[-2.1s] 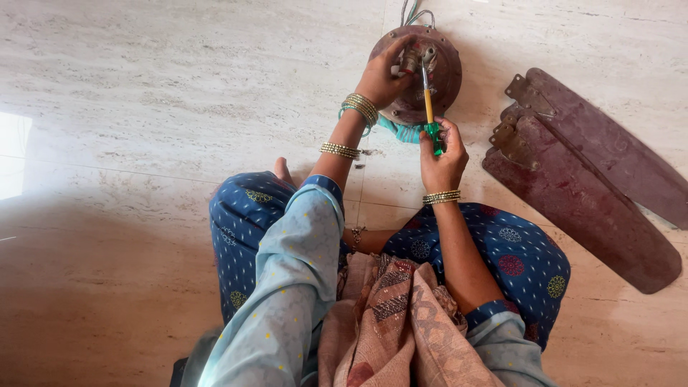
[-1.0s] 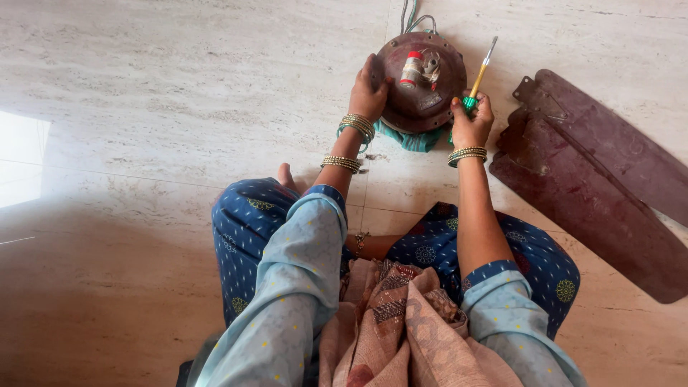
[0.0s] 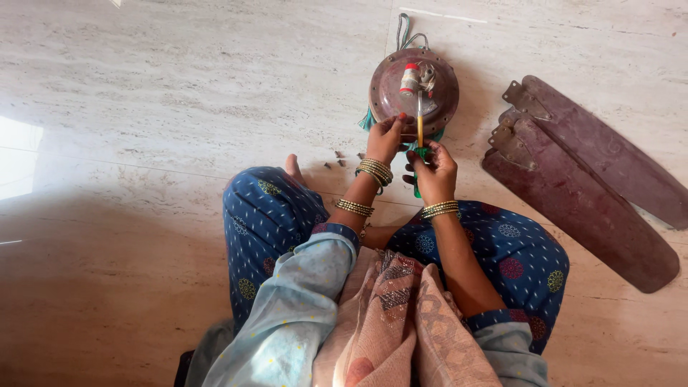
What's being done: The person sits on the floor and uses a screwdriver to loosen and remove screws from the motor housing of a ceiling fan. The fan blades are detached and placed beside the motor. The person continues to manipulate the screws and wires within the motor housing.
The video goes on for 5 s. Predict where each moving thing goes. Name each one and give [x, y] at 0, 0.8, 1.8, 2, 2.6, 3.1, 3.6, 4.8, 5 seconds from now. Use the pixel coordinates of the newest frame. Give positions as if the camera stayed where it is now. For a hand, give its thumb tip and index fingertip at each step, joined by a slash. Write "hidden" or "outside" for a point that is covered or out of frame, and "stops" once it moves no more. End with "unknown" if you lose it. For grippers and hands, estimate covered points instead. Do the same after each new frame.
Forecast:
left hand: [403, 116]/[410, 119] [415, 126]/[418, 121] [419, 123]/[422, 119] [418, 123]/[422, 120] [420, 121]/[424, 118] [422, 119]/[424, 120] [421, 119]/[423, 118] [413, 118]/[419, 118] [413, 117]/[419, 118]
right hand: [410, 152]/[416, 143] [408, 149]/[415, 138] [412, 144]/[418, 136] [413, 144]/[418, 136] [419, 141]/[418, 136] [424, 140]/[420, 139] [425, 139]/[420, 142] [410, 144]/[413, 139] [409, 144]/[414, 138]

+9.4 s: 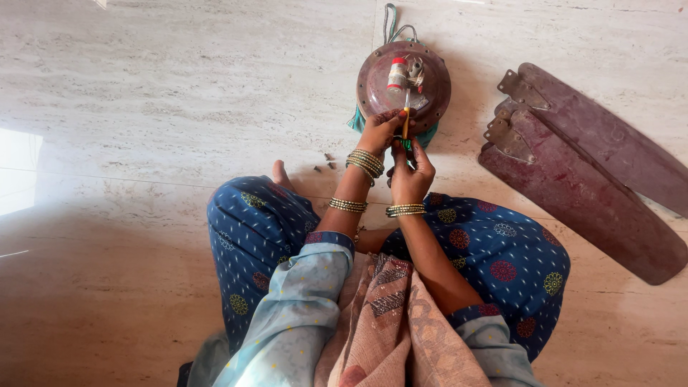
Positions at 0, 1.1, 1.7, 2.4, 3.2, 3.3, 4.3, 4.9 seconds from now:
yellow and green screwdriver: [406, 127] [433, 133] [436, 134] [444, 127] [453, 120] [455, 121] [448, 112] [440, 119]
round maroon fan motor housing: [404, 87] [404, 87] [396, 87] [405, 76] [406, 69] [408, 67] [397, 68] [395, 65]
left hand: [403, 112]/[411, 112] [384, 103]/[386, 104] [396, 129]/[357, 100] [387, 119]/[357, 71] [425, 122]/[357, 88] [421, 122]/[356, 81] [406, 116]/[407, 96] [390, 117]/[389, 100]
right hand: [396, 143]/[404, 134] [433, 149]/[426, 146] [427, 147]/[433, 141] [438, 139]/[441, 133] [448, 133]/[450, 126] [450, 133]/[453, 125] [435, 128]/[442, 120] [433, 139]/[442, 127]

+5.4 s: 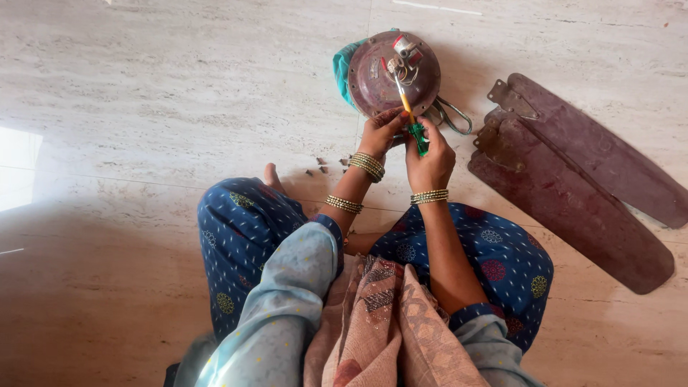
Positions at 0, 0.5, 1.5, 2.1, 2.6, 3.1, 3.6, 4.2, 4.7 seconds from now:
left hand: [403, 116]/[408, 113] [405, 107]/[407, 109] [408, 107]/[411, 109] [409, 106]/[412, 109] [409, 105]/[412, 109] [407, 105]/[410, 107] [402, 106]/[404, 107] [400, 104]/[402, 106] [396, 103]/[401, 105]
right hand: [410, 136]/[421, 119] [398, 144]/[413, 124] [406, 144]/[419, 125] [410, 133]/[417, 126] [407, 135]/[411, 125] [405, 133]/[410, 126] [399, 134]/[411, 119] [400, 130]/[411, 114] [394, 133]/[406, 117]

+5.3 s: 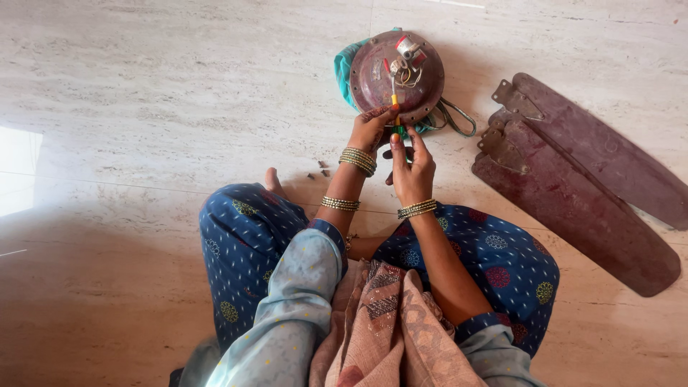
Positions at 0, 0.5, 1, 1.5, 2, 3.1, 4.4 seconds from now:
yellow and green screwdriver: [398, 118] [400, 114] [401, 118] [408, 113] [411, 112] [426, 105] [413, 115]
left hand: [393, 108]/[398, 109] [398, 104]/[402, 107] [399, 105]/[402, 111] [403, 106]/[409, 109] [406, 107]/[410, 107] [367, 105]/[350, 99] [398, 103]/[401, 100]
right hand: [392, 134]/[401, 122] [405, 129]/[401, 130] [401, 133]/[397, 139] [408, 129]/[410, 121] [407, 127]/[415, 115] [421, 123]/[436, 109] [411, 135]/[420, 118]

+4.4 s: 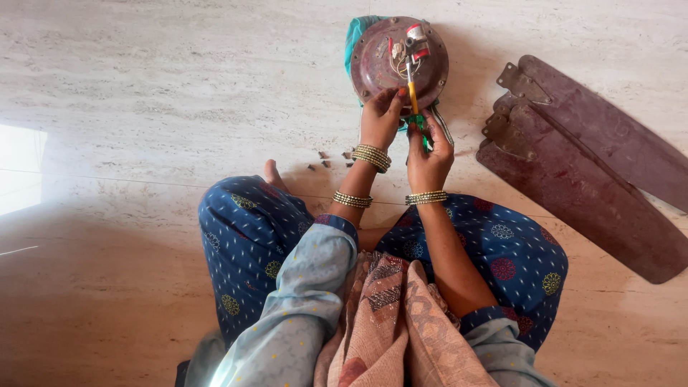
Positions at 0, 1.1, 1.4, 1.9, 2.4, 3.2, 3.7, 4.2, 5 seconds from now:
yellow and green screwdriver: [415, 106] [417, 103] [419, 102] [419, 103] [418, 100] [387, 113] [348, 138] [363, 134] [360, 133]
left hand: [400, 94]/[403, 91] [411, 100]/[417, 100] [414, 99]/[424, 97] [413, 99]/[424, 96] [413, 100]/[423, 96] [381, 105]/[388, 104] [345, 130]/[355, 128] [364, 129]/[371, 126] [360, 130]/[365, 127]
right hand: [413, 127]/[422, 109] [413, 115]/[426, 113] [424, 111]/[422, 119] [433, 107]/[426, 124] [422, 111]/[415, 120] [421, 133]/[409, 142] [405, 125]/[411, 118] [394, 73]/[406, 68] [401, 80]/[410, 85]

